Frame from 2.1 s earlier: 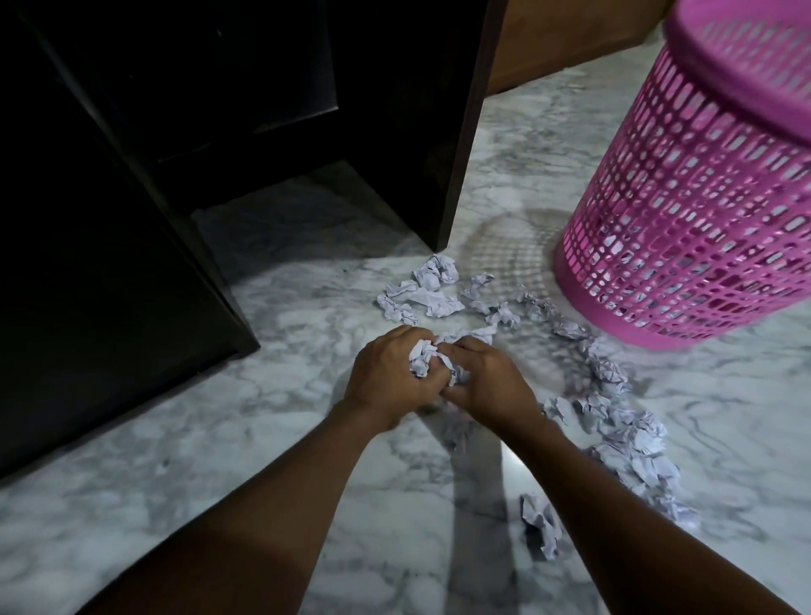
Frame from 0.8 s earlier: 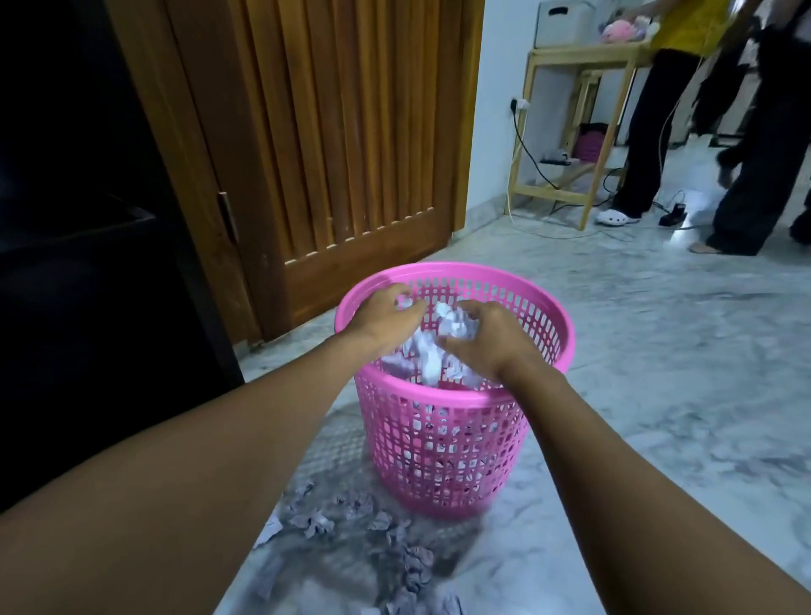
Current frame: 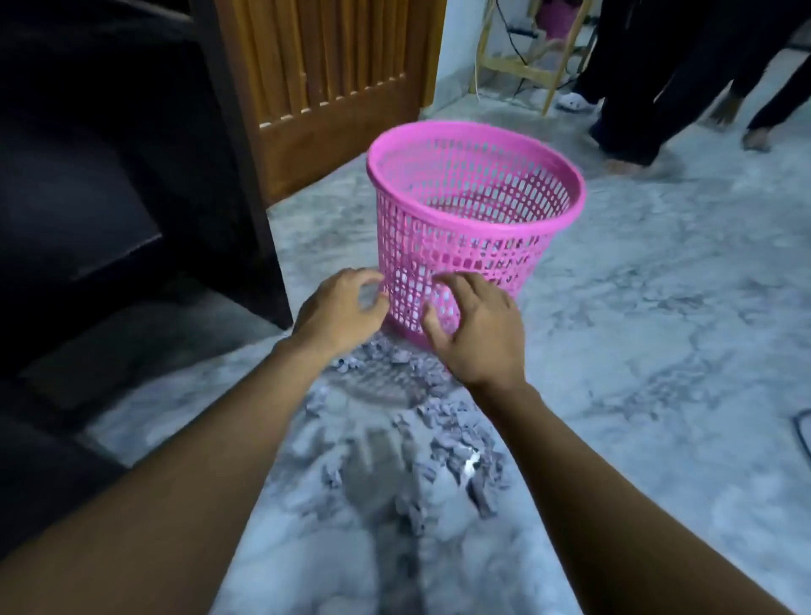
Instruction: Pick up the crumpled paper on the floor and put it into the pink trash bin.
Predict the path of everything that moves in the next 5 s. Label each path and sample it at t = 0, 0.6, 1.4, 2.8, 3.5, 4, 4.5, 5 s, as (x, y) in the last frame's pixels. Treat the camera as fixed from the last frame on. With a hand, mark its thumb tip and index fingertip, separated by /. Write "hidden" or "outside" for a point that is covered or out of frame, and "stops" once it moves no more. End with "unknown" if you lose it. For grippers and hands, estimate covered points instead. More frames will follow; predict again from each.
bunch of crumpled white paper: (456, 444) (456, 444) (421, 423) (408, 372) (371, 408) (377, 292) (489, 133) hidden
left hand: (388, 294)/(385, 278) (438, 521)/(398, 452) (388, 429)/(406, 397) (333, 373)/(310, 352) (349, 412)/(350, 406) (346, 282)/(349, 304) (461, 116)/(455, 139) (423, 186)/(427, 201)
right hand: (432, 307)/(440, 283) (452, 468)/(499, 435) (405, 452)/(426, 383) (396, 378)/(403, 357) (365, 422)/(360, 397) (372, 305)/(365, 291) (484, 143)/(483, 148) (459, 200)/(469, 181)

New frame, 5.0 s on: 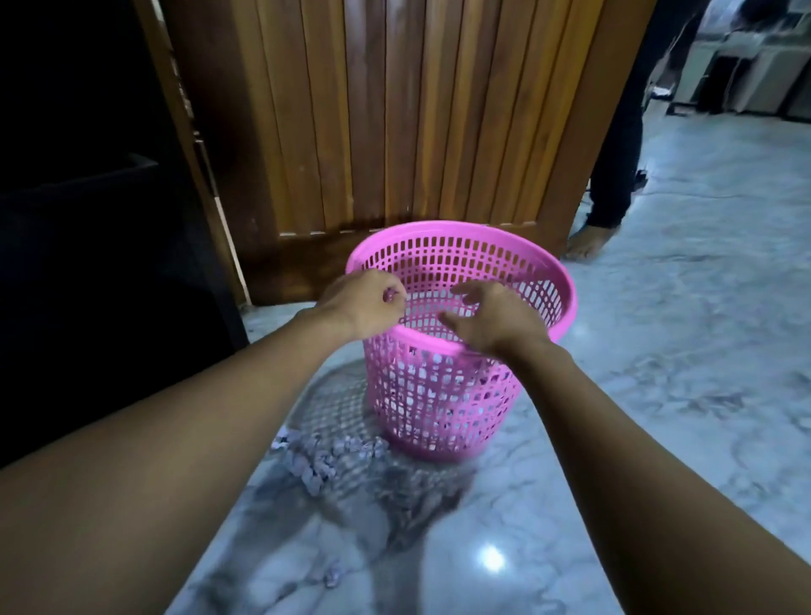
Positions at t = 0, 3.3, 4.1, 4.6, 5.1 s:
pink plastic trash bin: (450, 340) (450, 340) (450, 340) (450, 340) (426, 377)
bunch of crumpled white paper: (317, 459) (324, 471) (436, 226) (448, 315) hidden
left hand: (399, 300)/(404, 314) (306, 445)/(317, 451) (418, 191)/(426, 224) (390, 291)/(363, 266) (323, 316)/(329, 302)

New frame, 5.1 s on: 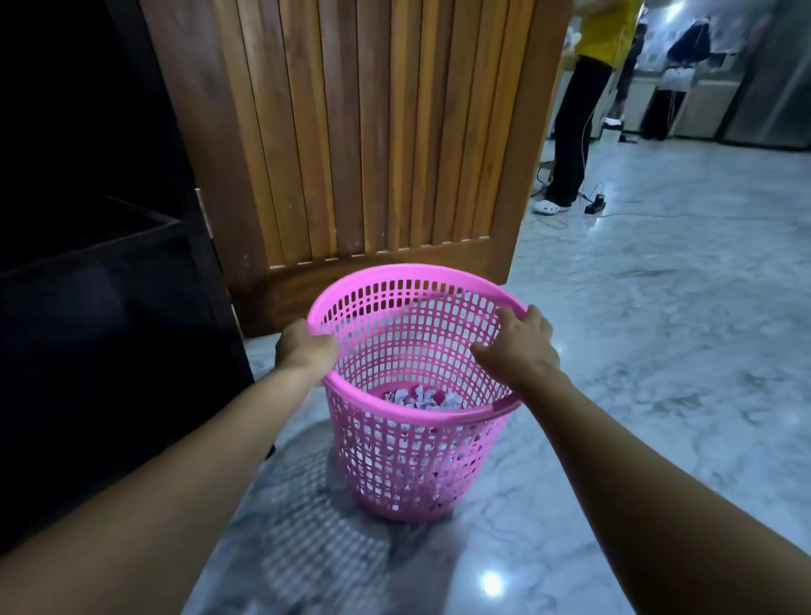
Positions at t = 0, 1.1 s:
pink plastic trash bin: (416, 396) (207, 519)
left hand: (322, 345)/(326, 332) outside
right hand: (474, 343)/(499, 312) (267, 385)/(291, 363)

